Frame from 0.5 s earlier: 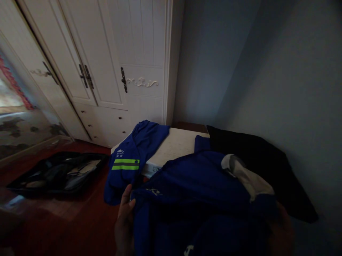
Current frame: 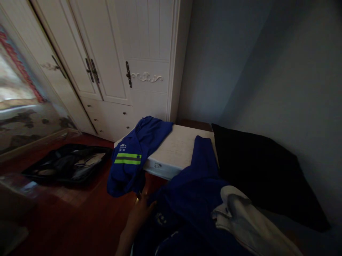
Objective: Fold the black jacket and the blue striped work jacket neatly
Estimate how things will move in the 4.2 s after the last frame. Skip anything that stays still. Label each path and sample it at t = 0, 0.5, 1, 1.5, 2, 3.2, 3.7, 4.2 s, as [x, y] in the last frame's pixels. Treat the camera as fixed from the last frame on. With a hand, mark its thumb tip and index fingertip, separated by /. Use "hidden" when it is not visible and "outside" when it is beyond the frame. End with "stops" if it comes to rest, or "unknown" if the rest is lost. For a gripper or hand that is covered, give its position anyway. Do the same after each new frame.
blue work jacket with green stripes: [200, 213] [187, 210] [189, 208] [188, 229] [184, 219] [204, 220] [196, 210] [210, 208]
left hand: [156, 202]/[153, 200] [148, 184]/[147, 190] [180, 155]/[183, 151] [175, 207]/[170, 183] [138, 187]/[134, 179] outside/[176, 229] [126, 153]/[117, 148] [163, 98]/[165, 96]

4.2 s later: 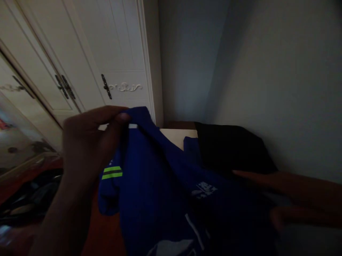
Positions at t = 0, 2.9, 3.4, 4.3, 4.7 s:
blue work jacket with green stripes: [179, 199] [170, 159] [175, 168] [182, 176] [191, 174]
left hand: [127, 115]/[131, 112] [145, 86]/[127, 71] [126, 147]/[121, 141] [97, 195]/[105, 186] [116, 150]/[108, 144]
right hand: [259, 205]/[247, 168] [206, 91]/[222, 82] [219, 149]/[217, 142] [267, 195]/[254, 194] [258, 139]/[253, 141]

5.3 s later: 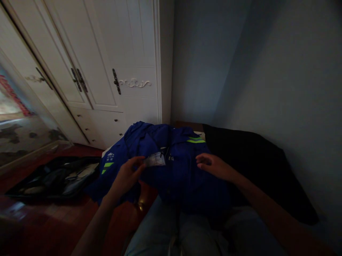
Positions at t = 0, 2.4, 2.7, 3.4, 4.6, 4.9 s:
blue work jacket with green stripes: [179, 167] [172, 161] [171, 162] [174, 166] stops
left hand: [145, 166]/[144, 160] [121, 116]/[120, 116] [122, 115]/[119, 113] [178, 152]/[177, 143] stops
right hand: [198, 165]/[195, 161] [197, 146]/[196, 145] unknown

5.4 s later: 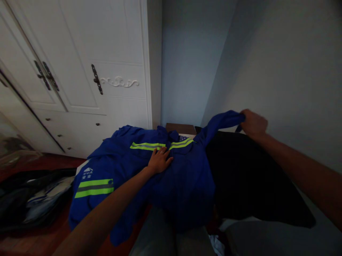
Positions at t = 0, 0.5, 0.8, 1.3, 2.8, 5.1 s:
blue work jacket with green stripes: [171, 176] [172, 176] [172, 176] [172, 177] [172, 177] [170, 184]
left hand: [173, 158]/[170, 152] [173, 158]/[170, 151] [173, 158]/[170, 151] [173, 157]/[171, 151] [173, 157]/[171, 152] outside

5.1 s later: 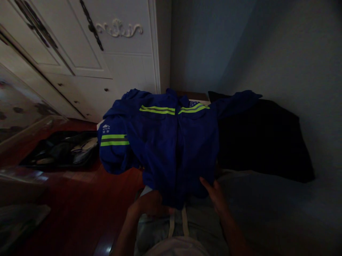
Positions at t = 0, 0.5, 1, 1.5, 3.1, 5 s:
blue work jacket with green stripes: [176, 142] [175, 143] [173, 136] [172, 122] [174, 124] [176, 132]
left hand: [172, 210]/[162, 215] [145, 117]/[144, 115] [142, 100]/[141, 100] [150, 64]/[145, 65] [163, 154]/[161, 151] unknown
right hand: [200, 175]/[202, 172] [207, 148]/[202, 144] [199, 111]/[200, 108] [207, 77]/[209, 77] [194, 152]/[197, 132] [181, 170]/[181, 169]

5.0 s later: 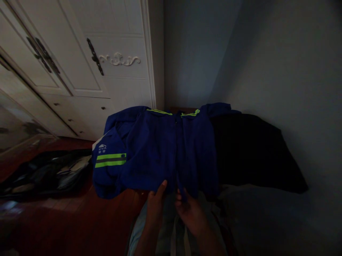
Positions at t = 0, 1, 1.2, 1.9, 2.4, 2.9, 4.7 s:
blue work jacket with green stripes: [174, 149] [171, 152] [171, 154] [170, 154] [170, 155] [170, 156] [174, 157]
right hand: [181, 190]/[181, 189] [184, 202]/[175, 206] [190, 196]/[175, 203] [178, 195]/[178, 194] [177, 194]/[179, 195] unknown

